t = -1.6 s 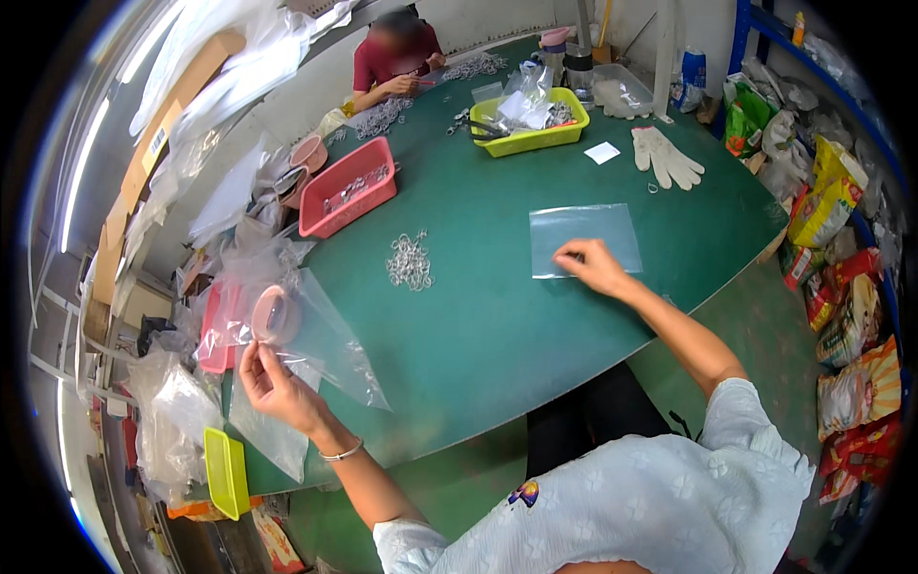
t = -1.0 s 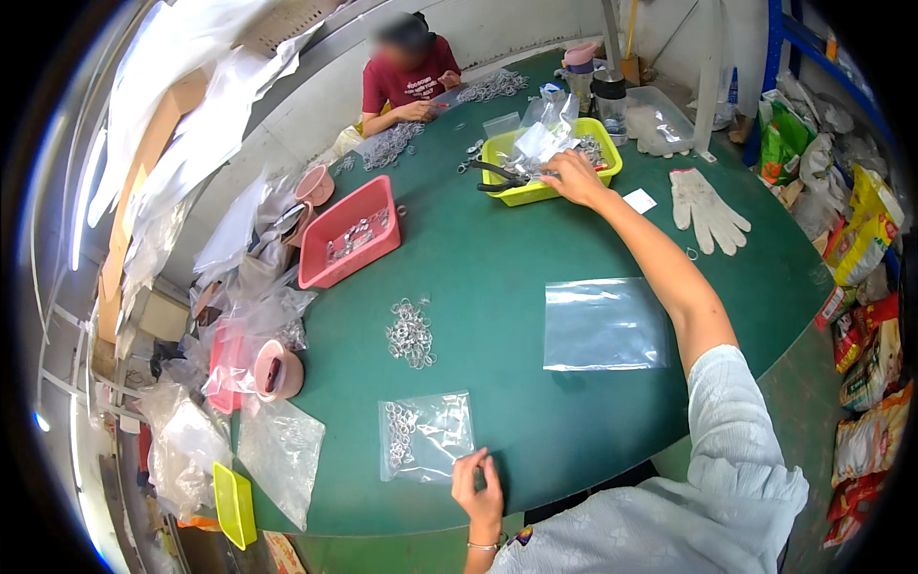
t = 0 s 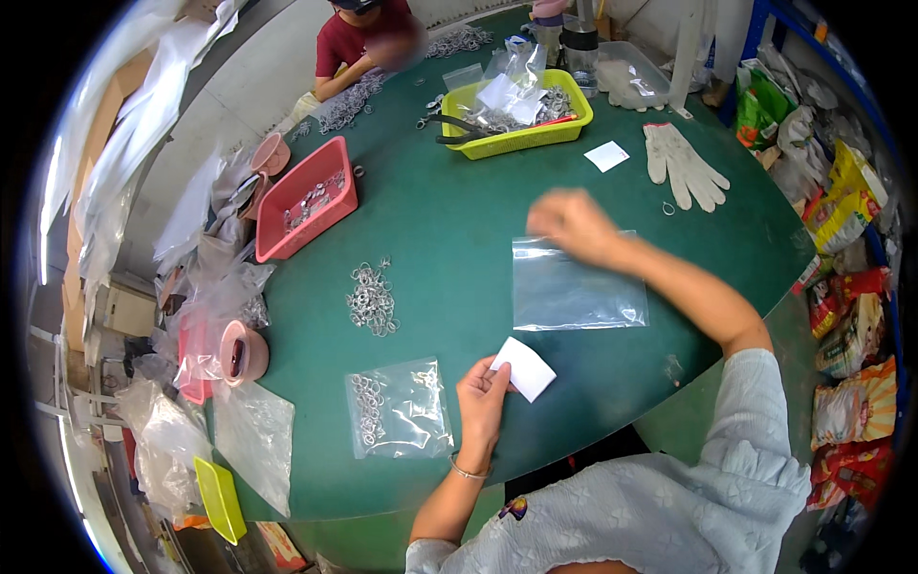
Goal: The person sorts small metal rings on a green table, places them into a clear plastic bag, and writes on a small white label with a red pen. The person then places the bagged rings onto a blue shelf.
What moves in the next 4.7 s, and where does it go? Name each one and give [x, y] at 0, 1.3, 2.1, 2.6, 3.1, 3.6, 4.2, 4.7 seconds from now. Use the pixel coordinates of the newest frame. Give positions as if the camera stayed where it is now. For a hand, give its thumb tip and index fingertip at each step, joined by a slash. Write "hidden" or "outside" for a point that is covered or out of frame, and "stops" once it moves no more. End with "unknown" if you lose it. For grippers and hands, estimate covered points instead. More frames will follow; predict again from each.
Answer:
clear plastic bag with metal rings: [399, 409] [399, 409] [330, 362] [346, 141] [356, 151] [348, 144] [342, 127] [289, 222]
red pen: [555, 122] [591, 167] [703, 284] [721, 284] [718, 287] [717, 286] [727, 289] [729, 299]
left hand: [506, 363]/[508, 354] [489, 420]/[491, 375] [283, 335]/[280, 326] [292, 109]/[292, 107] [305, 97]/[303, 95] [304, 100]/[300, 98] [289, 97]/[289, 97] [222, 203]/[225, 201]
right hand: [535, 223]/[536, 219] [603, 198]/[612, 192] [684, 297]/[684, 300] [701, 288]/[699, 290] [698, 294]/[696, 295] [698, 292]/[695, 294] [710, 286]/[704, 286] [719, 284]/[706, 278]

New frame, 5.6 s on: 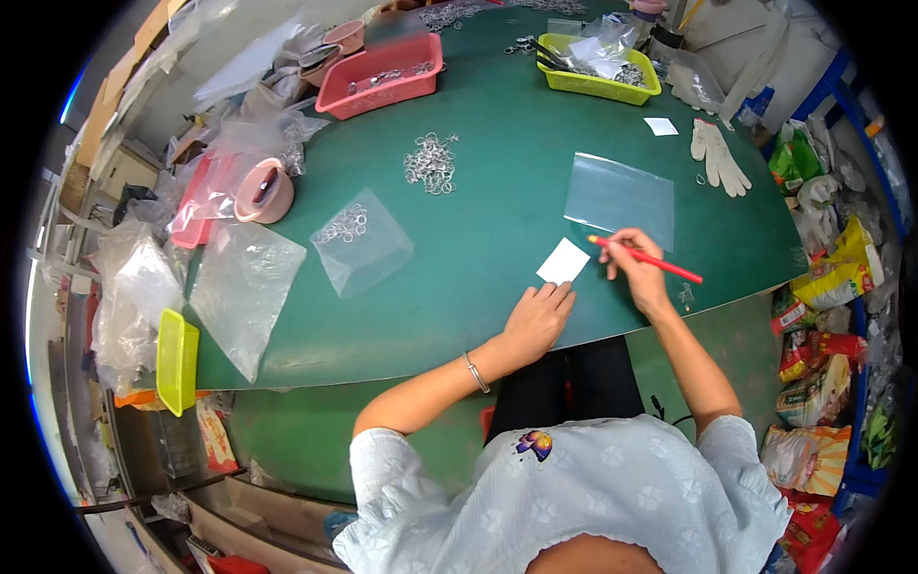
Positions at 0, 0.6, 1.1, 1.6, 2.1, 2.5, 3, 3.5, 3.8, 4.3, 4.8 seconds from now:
red pen: [645, 258] [608, 252] [601, 260] [614, 251] [612, 250] [610, 249] [627, 213] [630, 123] [629, 77] [646, 86] [646, 86]
left hand: [562, 317]/[570, 296] [560, 330]/[571, 304] [557, 330]/[569, 304] [555, 328]/[568, 301] [554, 326]/[566, 301] [554, 324]/[566, 303] [555, 305]/[562, 285] [555, 294]/[542, 255] [552, 296]/[542, 259] [551, 297]/[544, 252] [544, 265]/[524, 231]
right hand: [613, 242]/[611, 242] [577, 255]/[585, 266] [570, 264]/[581, 273] [585, 251]/[592, 265] [582, 255]/[593, 269] [581, 252]/[593, 267] [604, 224]/[618, 246] [649, 133]/[654, 131] [645, 93]/[648, 92] [588, 219]/[584, 209] [583, 245]/[579, 245]

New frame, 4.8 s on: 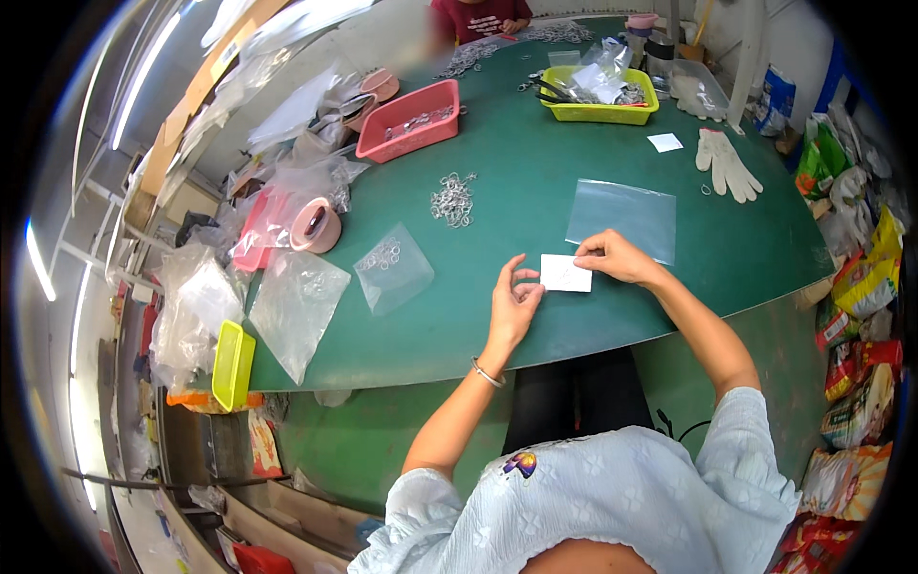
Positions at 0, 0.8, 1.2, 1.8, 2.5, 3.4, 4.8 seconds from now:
red pen: [626, 105] [626, 105] [626, 105] [620, 96] [615, 88] [569, 267] [564, 262]
left hand: [542, 285]/[524, 256] [538, 291]/[535, 284] [530, 305]/[504, 282] [557, 333]/[558, 317] [556, 341]/[559, 313] stops
right hand: [576, 265]/[576, 265] [566, 263]/[572, 274] [567, 265]/[573, 273] [627, 113]/[628, 105] [640, 87]/[642, 79] [568, 286]/[573, 288] [567, 282]/[572, 286]

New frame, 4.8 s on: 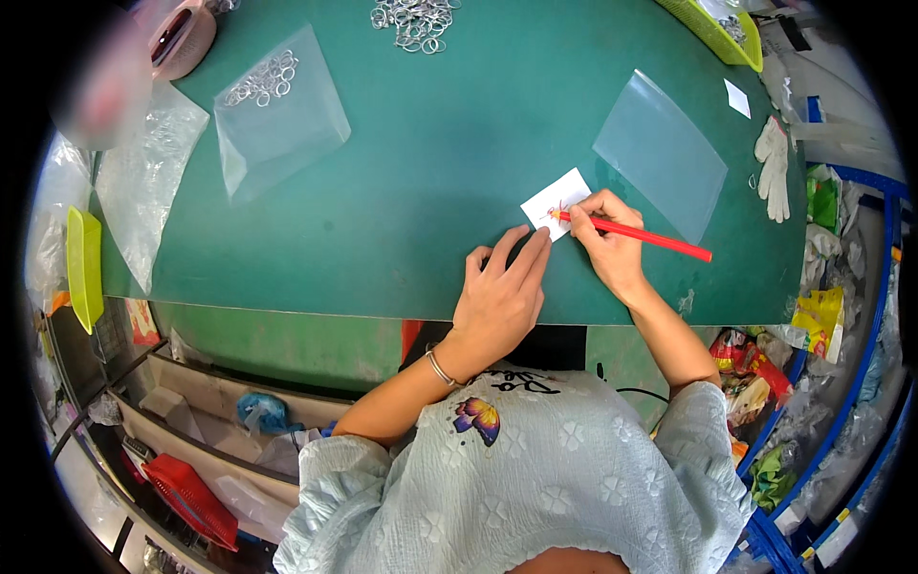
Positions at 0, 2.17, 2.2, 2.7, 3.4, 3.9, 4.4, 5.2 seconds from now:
clear plastic bag with metal rings: [280, 115] [283, 97] [275, 96] [390, 127] [759, 338] [738, 464] [722, 497] outside
small white paper label: [555, 204] [543, 189] [544, 190] [425, 134] hidden hidden hidden hidden
red pen: [631, 234] hidden hidden [772, 15] hidden hidden hidden hidden
left hand: [529, 282]/[545, 242] [275, 146]/[266, 136] [273, 142]/[266, 136] [438, 184]/[436, 169] [766, 376]/[779, 375] [748, 467]/[753, 468] [737, 507]/[738, 509] outside
right hand: [572, 208]/[575, 217] [545, 206]/[562, 179] [544, 206]/[557, 176] [429, 143]/[439, 157] [680, 334]/[679, 332] [736, 431]/[726, 434] [716, 472]/[712, 468] [653, 561]/[657, 557]

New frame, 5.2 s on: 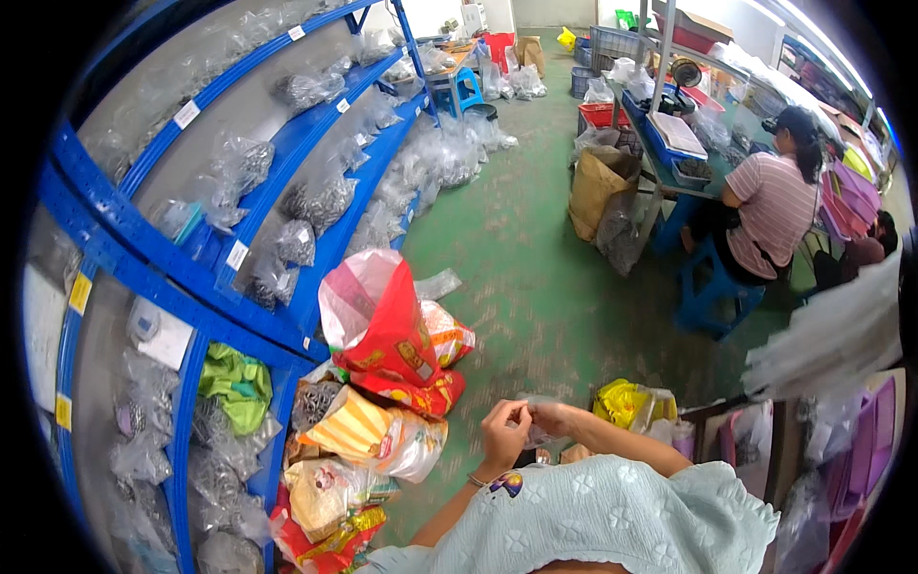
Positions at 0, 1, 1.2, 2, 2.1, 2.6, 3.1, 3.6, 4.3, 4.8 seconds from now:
clear plastic bag with metal rings: [536, 416] [493, 165] [482, 147] [400, 88] [392, 81] [359, 81] [307, 98] [288, 109] stops
small white paper label: hidden hidden hidden hidden hidden [363, 88] [318, 101] [290, 113] stops
left hand: [525, 410]/[524, 403] [481, 158]/[482, 158] [472, 137]/[472, 136] [391, 99]/[390, 100] [388, 90]/[385, 91] [362, 79]/[338, 82] [308, 98]/[304, 102] [275, 112]/[276, 114] [268, 109]/[268, 112] [301, 114]/[277, 121]
right hand: [517, 412]/[510, 420] [500, 198]/[487, 201] [477, 183]/[472, 187] [423, 89]/[422, 83] [416, 109]/[413, 102] [373, 90]/[368, 92] [317, 95]/[317, 98] [292, 101]/[291, 102] [287, 92]/[287, 94] [281, 94]/[279, 96]

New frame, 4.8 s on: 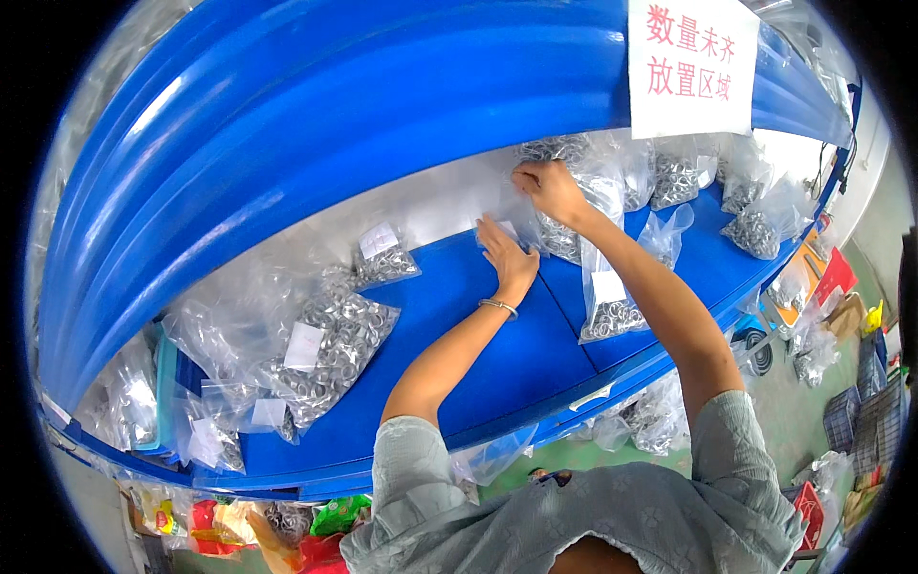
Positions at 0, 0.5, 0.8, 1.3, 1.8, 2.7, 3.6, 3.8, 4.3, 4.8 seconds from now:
clear plastic bag with metal rings: [508, 215] [504, 210] [484, 209] [515, 213] [524, 221] hidden hidden hidden hidden hidden
left hand: [543, 246]/[484, 217] [520, 246]/[481, 210] [504, 236]/[464, 209] [553, 257]/[511, 218] [614, 339]/[615, 306] outside/[731, 572] outside outside unknown
right hand: [519, 180]/[515, 179] [533, 172]/[530, 172] [505, 163]/[503, 164] [553, 178]/[555, 163] [619, 378]/[628, 351] outside/[726, 558] outside outside outside outside

